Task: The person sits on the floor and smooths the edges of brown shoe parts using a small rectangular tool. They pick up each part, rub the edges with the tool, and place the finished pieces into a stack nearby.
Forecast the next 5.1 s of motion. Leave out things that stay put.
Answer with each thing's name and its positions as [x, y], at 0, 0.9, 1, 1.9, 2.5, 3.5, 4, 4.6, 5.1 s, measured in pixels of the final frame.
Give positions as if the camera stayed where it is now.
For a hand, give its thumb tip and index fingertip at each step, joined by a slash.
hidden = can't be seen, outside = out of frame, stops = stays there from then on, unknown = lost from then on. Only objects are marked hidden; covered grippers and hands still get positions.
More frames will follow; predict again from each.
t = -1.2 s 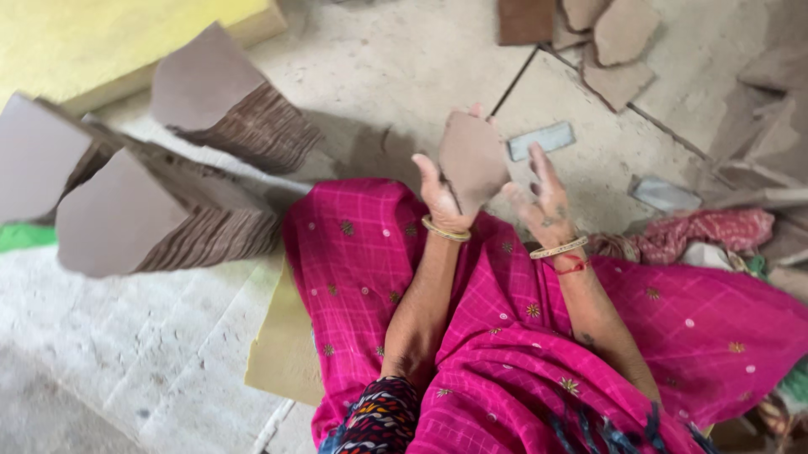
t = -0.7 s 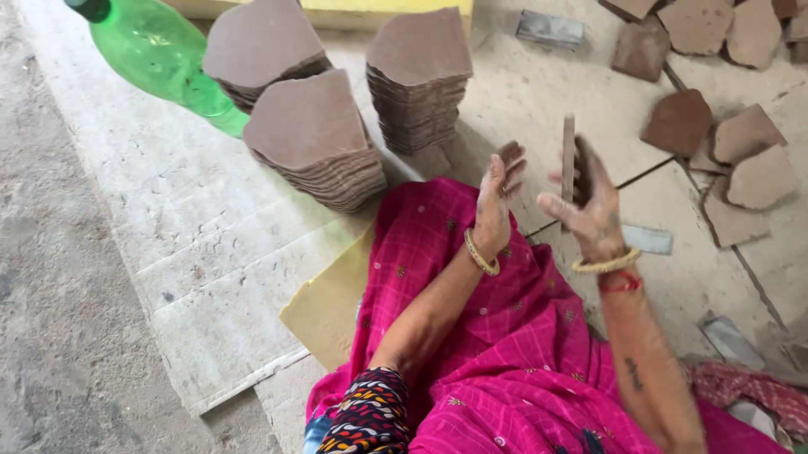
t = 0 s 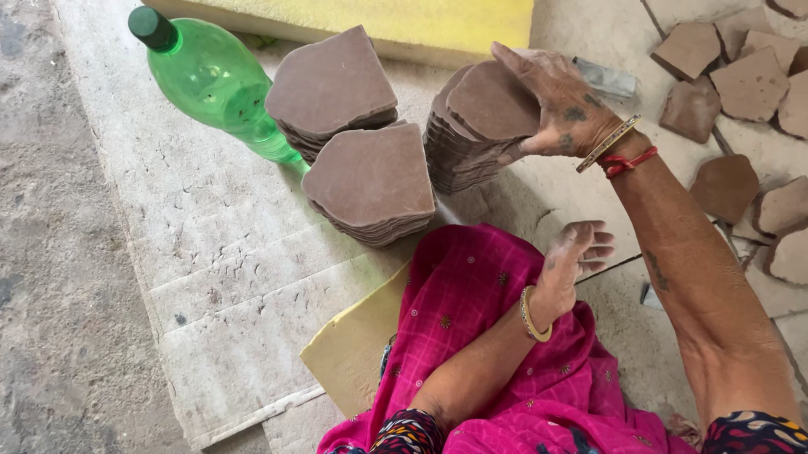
small gray rectangular tool: [654, 298] [654, 298] [654, 298] [654, 298] [654, 298] [654, 298] [654, 298] [654, 298] [640, 288]
left hand: [585, 226]/[600, 228] [585, 227]/[598, 230] [585, 228]/[598, 230] [580, 226]/[588, 228] [538, 223]/[543, 225] [478, 123]/[500, 2] unknown
right hand: [508, 170]/[497, 52] [492, 180]/[476, 58] [492, 181]/[477, 54] [529, 194]/[552, 96] [605, 329]/[651, 309] [603, 315]/[639, 290] [601, 317]/[634, 294] [614, 306]/[645, 287] [601, 286]/[629, 263]

